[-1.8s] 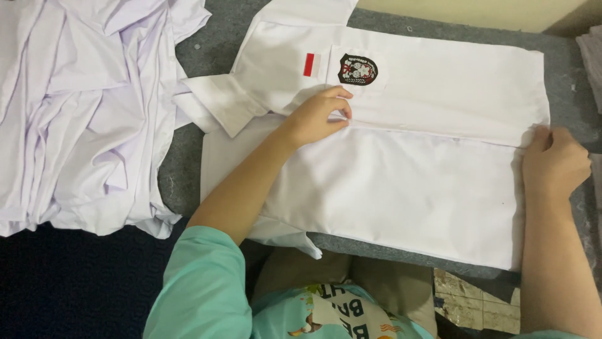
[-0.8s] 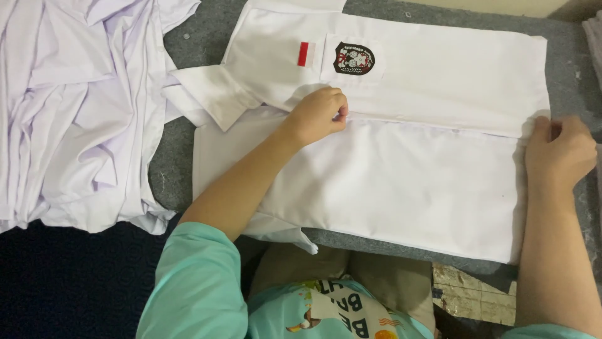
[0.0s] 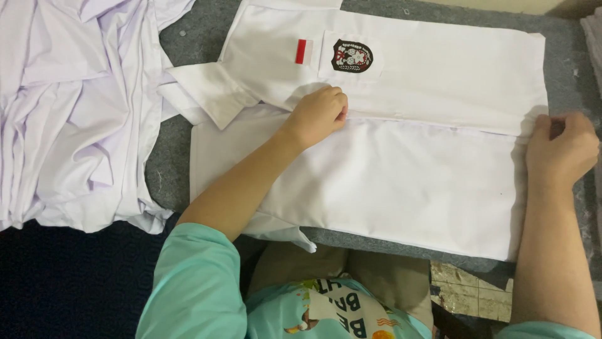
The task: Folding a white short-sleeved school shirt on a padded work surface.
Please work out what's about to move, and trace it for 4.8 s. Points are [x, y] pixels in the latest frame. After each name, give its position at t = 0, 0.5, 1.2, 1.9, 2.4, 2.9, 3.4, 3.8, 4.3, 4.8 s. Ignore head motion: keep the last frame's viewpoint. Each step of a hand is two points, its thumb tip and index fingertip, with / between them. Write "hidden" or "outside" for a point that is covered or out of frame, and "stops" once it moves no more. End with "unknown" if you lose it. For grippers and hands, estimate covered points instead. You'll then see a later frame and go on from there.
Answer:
left hand: [340, 115]/[338, 118] [331, 115]/[336, 118] [343, 113]/[339, 113] [396, 122]/[393, 121] [395, 112]/[394, 109] [395, 112]/[394, 111] [395, 113]/[397, 110] [396, 113]/[398, 111] [396, 114]/[398, 112] [393, 127]/[394, 117]
right hand: [547, 118]/[552, 124] [549, 119]/[554, 126] [556, 116]/[558, 123] [413, 138]/[413, 138] [398, 127]/[400, 122] [396, 129]/[396, 123] [399, 126]/[402, 121] [400, 120]/[406, 120] [401, 116]/[407, 121] [404, 116]/[406, 117]

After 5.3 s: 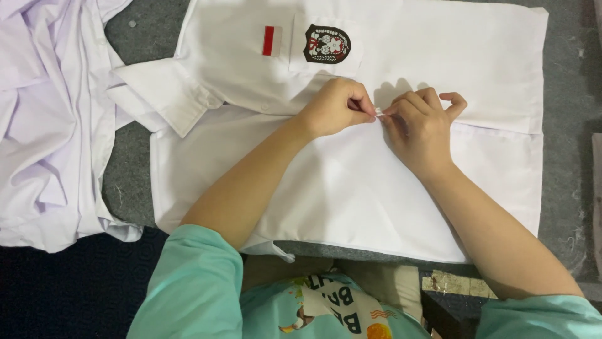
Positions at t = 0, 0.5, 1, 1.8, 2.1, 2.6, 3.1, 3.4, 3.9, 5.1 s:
left hand: [374, 120]/[375, 113] [374, 119]/[371, 115] [374, 120]/[371, 118] [371, 115]/[371, 118] [374, 117]/[377, 111] [381, 113]/[383, 111] [385, 114]/[373, 118] [391, 115]/[381, 115] [417, 120]/[429, 115] [430, 109]/[442, 107]
right hand: [385, 112]/[390, 117] [387, 113]/[389, 117] [386, 110]/[383, 114] [391, 108]/[387, 116] [389, 110]/[387, 114] [418, 122]/[417, 115] [470, 108]/[490, 97] [446, 129]/[454, 142] [443, 134]/[440, 124] [444, 134]/[441, 126]

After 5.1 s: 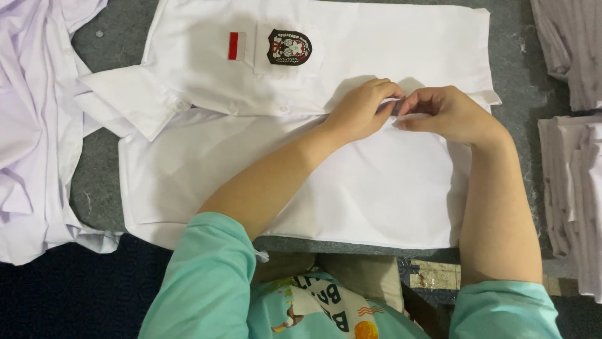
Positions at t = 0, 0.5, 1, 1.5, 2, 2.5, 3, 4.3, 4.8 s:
left hand: [390, 103]/[401, 101] [389, 103]/[401, 101] [396, 99]/[404, 96] [401, 101]/[404, 103] [401, 105]/[403, 108] [399, 110]/[404, 112] [396, 117]/[394, 118] [394, 115]/[397, 119] [397, 127]/[397, 86]
right hand: [403, 125]/[400, 118] [400, 128]/[402, 121] [401, 122]/[403, 120] [401, 117]/[406, 115] [400, 117]/[407, 120] [405, 118]/[409, 107] [402, 118]/[413, 123] [499, 112]/[509, 104] [482, 124]/[497, 120]

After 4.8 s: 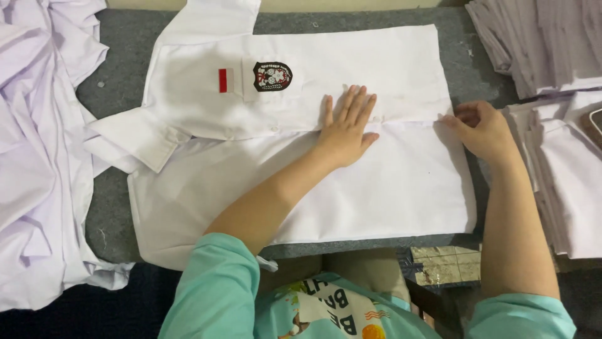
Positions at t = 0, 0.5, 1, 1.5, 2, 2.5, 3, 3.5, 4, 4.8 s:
left hand: [376, 132]/[370, 96] [198, 121]/[140, 103] [192, 117]/[139, 106] [313, 118]/[282, 85] [315, 136]/[297, 100] [333, 163]/[339, 136] [327, 103]/[316, 71] [250, 91]/[231, 70] [301, 76]/[283, 53] [209, 93]/[186, 70]
right hand: [448, 119]/[461, 115] [436, 101]/[458, 115] [449, 104]/[469, 105] [333, 104]/[351, 78] [324, 137]/[346, 89] [405, 123]/[422, 99] [342, 88]/[351, 58] [414, 78]/[426, 62] [325, 72]/[328, 52] [399, 62]/[421, 44]

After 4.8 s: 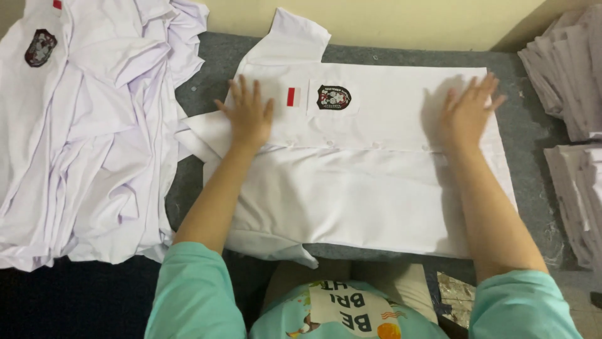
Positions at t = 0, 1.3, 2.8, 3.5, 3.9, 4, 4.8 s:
left hand: [275, 102]/[259, 82] [207, 193]/[202, 203] [277, 177]/[269, 162] [291, 194]/[272, 170] [261, 175]/[250, 154] [210, 173]/[196, 158] [277, 86]/[267, 70]
right hand: [449, 93]/[471, 78] [289, 247]/[285, 212] [317, 198]/[311, 174] [414, 197]/[418, 167] [409, 189]/[412, 163] [472, 181]/[487, 162] [445, 91]/[454, 77]

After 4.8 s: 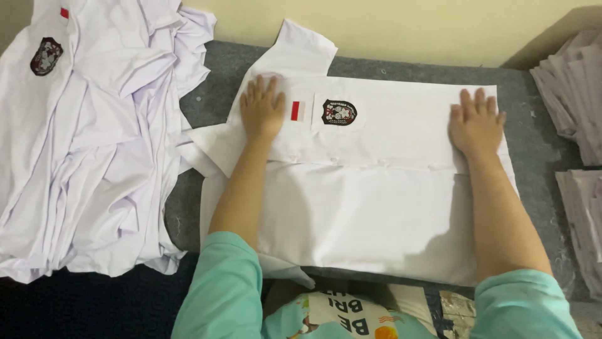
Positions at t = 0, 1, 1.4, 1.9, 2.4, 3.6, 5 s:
white short-sleeved school shirt: [355, 168] [349, 165] [349, 169] [348, 172] [347, 174] [350, 172] [343, 216]
left hand: [284, 95]/[274, 78] [293, 88]/[274, 75] [257, 67]/[239, 68] [247, 61]/[249, 63] [240, 75]/[236, 81] [242, 70]/[242, 75] [156, 203]/[142, 201]
right hand: [455, 104]/[464, 90] [490, 105]/[500, 93] [488, 107]/[498, 97] [488, 108]/[500, 99] [488, 109]/[494, 108] [493, 107]/[482, 101] [507, 244]/[515, 256]

